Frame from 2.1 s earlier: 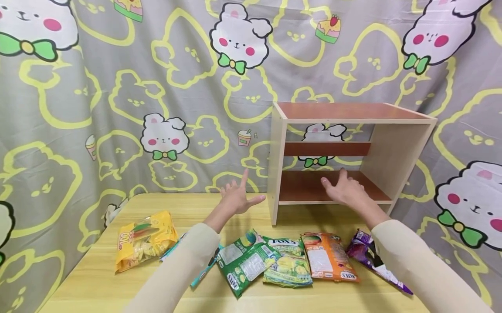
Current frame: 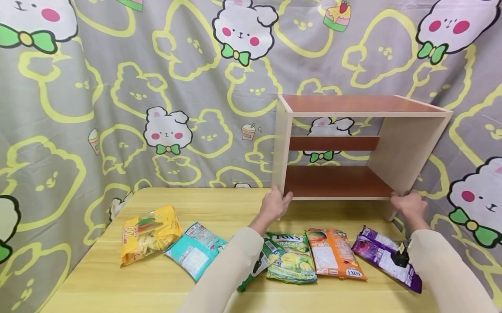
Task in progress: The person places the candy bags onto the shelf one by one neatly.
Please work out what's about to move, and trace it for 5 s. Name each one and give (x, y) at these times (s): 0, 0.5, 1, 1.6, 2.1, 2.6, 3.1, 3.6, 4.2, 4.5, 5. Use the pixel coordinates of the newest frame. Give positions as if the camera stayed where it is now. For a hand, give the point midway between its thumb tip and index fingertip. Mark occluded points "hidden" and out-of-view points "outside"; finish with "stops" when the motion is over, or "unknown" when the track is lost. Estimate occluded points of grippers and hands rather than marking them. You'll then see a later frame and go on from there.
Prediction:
small wooden shelf with reddish-brown boards: (351, 153) (351, 153) (351, 153) (350, 153) (350, 152) (349, 152) (339, 153) (317, 154) (290, 153) (277, 153) (267, 153)
left hand: (282, 187) (285, 193) (285, 197) (285, 199) (285, 198) (282, 199) (271, 198) (253, 198) (229, 197) (217, 197) (208, 193)
right hand: (404, 198) (404, 198) (404, 197) (405, 197) (406, 198) (405, 202) (396, 202) (376, 198) (352, 201) (340, 201) (328, 199)

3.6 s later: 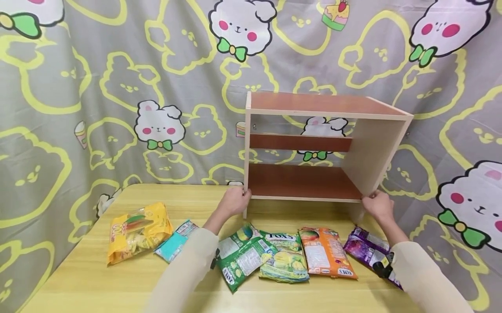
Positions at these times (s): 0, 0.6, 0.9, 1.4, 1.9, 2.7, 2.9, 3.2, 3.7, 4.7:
small wooden shelf with reddish-brown boards: (312, 153) (286, 152) (273, 151) (262, 152) stops
left hand: (247, 196) (222, 195) (211, 195) (202, 191) (200, 193) (200, 194) (200, 194) (199, 195) (201, 191) (203, 188)
right hand: (369, 198) (346, 201) (334, 200) (322, 199) (320, 197) stops

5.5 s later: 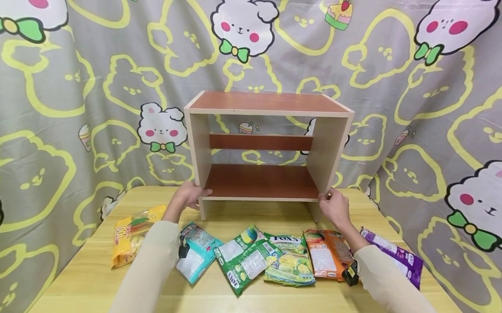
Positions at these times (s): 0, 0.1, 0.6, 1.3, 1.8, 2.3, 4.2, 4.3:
right hand: (323, 196) (323, 196) (323, 196) (322, 196) (326, 197) (348, 204) unknown

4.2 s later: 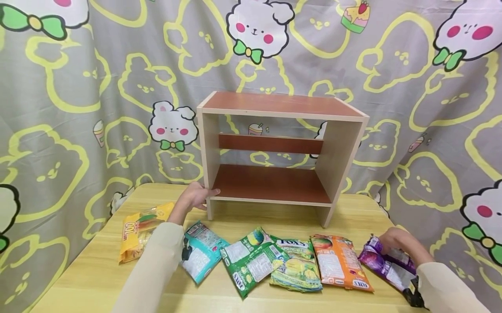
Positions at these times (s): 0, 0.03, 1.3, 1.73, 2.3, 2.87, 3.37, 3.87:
purple Fox's berries candy bag: hidden hidden hidden hidden (389, 239) (379, 235) (375, 242) (372, 249)

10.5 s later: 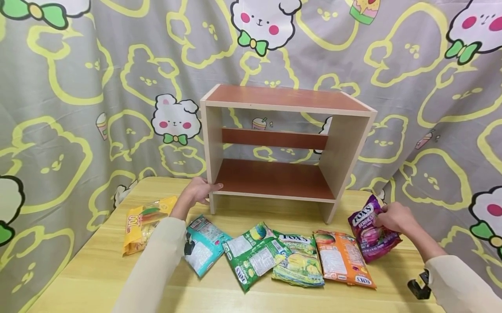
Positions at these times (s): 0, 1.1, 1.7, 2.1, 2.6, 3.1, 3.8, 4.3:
purple Fox's berries candy bag: (373, 230) (350, 229) (324, 219) (308, 208) (291, 181) (285, 151) (298, 108) (296, 104)
right hand: (384, 225) (354, 220) (326, 208) (308, 196) (293, 169) (288, 131) (312, 89) (311, 91)

